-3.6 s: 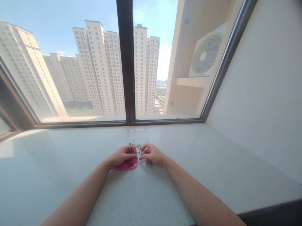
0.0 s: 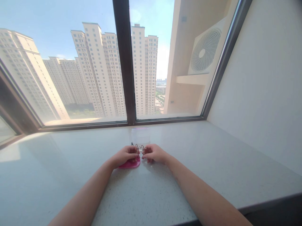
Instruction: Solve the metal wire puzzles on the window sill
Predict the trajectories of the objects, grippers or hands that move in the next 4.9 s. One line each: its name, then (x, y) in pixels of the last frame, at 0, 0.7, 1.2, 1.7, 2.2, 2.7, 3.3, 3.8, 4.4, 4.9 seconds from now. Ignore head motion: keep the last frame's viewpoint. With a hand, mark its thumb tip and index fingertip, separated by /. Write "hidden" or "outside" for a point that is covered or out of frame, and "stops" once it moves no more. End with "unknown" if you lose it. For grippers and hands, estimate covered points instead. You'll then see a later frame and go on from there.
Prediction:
left hand: (139, 156)/(139, 155) (139, 156)/(140, 155) (139, 155)/(140, 155) (140, 156)/(140, 155) (139, 155)/(140, 154) (139, 155)/(140, 154) (139, 154)/(139, 155) (139, 152)/(139, 156) (139, 153)/(139, 157) (139, 150)/(139, 151)
right hand: (143, 158)/(144, 155) (143, 158)/(144, 155) (144, 156)/(144, 155) (144, 155)/(143, 154) (143, 155)/(144, 155) (143, 155)/(144, 155) (143, 153)/(144, 155) (144, 152)/(145, 155) (144, 152)/(146, 154) (145, 148)/(146, 149)

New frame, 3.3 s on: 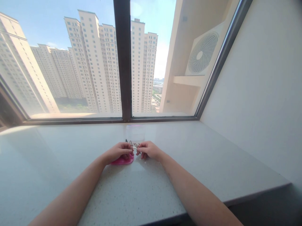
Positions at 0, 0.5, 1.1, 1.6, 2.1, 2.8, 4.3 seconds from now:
bent wire puzzle piece: (137, 146) (138, 146) (138, 146) (140, 142) (139, 142) (138, 141) (141, 139)
right hand: (137, 150)/(138, 152) (138, 149)/(139, 152) (138, 149)/(140, 152) (139, 144)/(140, 146) (139, 147)/(139, 146) (138, 149)/(138, 145) (141, 146)/(142, 144)

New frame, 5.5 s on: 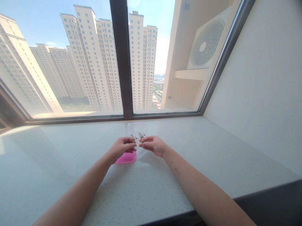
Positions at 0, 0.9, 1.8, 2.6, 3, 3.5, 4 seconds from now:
bent wire puzzle piece: (142, 137) (139, 141) (138, 144) stops
right hand: (143, 145)/(141, 142) (141, 149)/(139, 145) (139, 152)/(139, 149) (138, 150)/(138, 149) (139, 147)/(138, 147) (139, 148)/(138, 146) (139, 145)/(137, 143)

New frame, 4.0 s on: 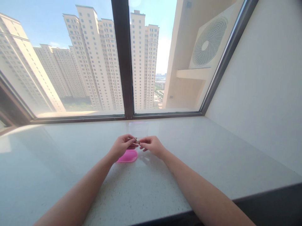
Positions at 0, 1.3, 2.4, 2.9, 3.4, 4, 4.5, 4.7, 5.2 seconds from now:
bent wire puzzle piece: (135, 141) (145, 129) hidden hidden hidden hidden hidden hidden hidden
bent wire puzzle piece: (139, 144) (148, 130) hidden hidden hidden hidden hidden hidden hidden
left hand: (137, 139)/(136, 141) (135, 138)/(135, 139) (129, 134)/(129, 135) (129, 136)/(129, 136) (136, 142)/(137, 133) (133, 138)/(134, 129) (124, 145)/(126, 146) (124, 147)/(126, 149) (122, 147)/(123, 148)
right hand: (140, 145)/(137, 142) (149, 130)/(149, 128) (142, 131)/(140, 129) (145, 133)/(144, 132) (147, 132)/(147, 124) (151, 127)/(148, 125) (133, 145)/(130, 148) (130, 147)/(126, 150) (133, 149)/(130, 150)

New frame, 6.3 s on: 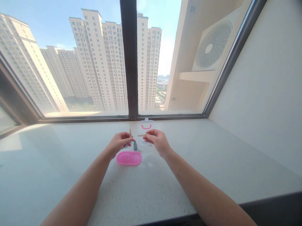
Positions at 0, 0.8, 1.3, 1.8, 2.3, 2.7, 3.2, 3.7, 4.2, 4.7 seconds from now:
gold key-shaped puzzle piece: (130, 135) (137, 137) (138, 138) (136, 143) (136, 142) (137, 143) stops
gold key-shaped puzzle piece: (143, 135) (143, 139) (142, 140) (143, 144) (142, 150) (143, 149) (143, 144) stops
left hand: (134, 139)/(134, 139) (140, 140)/(140, 141) (141, 143)/(139, 144) (140, 148)/(139, 149) (139, 147)/(138, 148) (140, 148)/(139, 149) stops
right hand: (146, 135)/(147, 134) (141, 144)/(140, 144) (140, 146)/(140, 146) (140, 151)/(141, 151) (141, 157)/(141, 155) (142, 156)/(139, 154) (143, 152)/(141, 152) stops

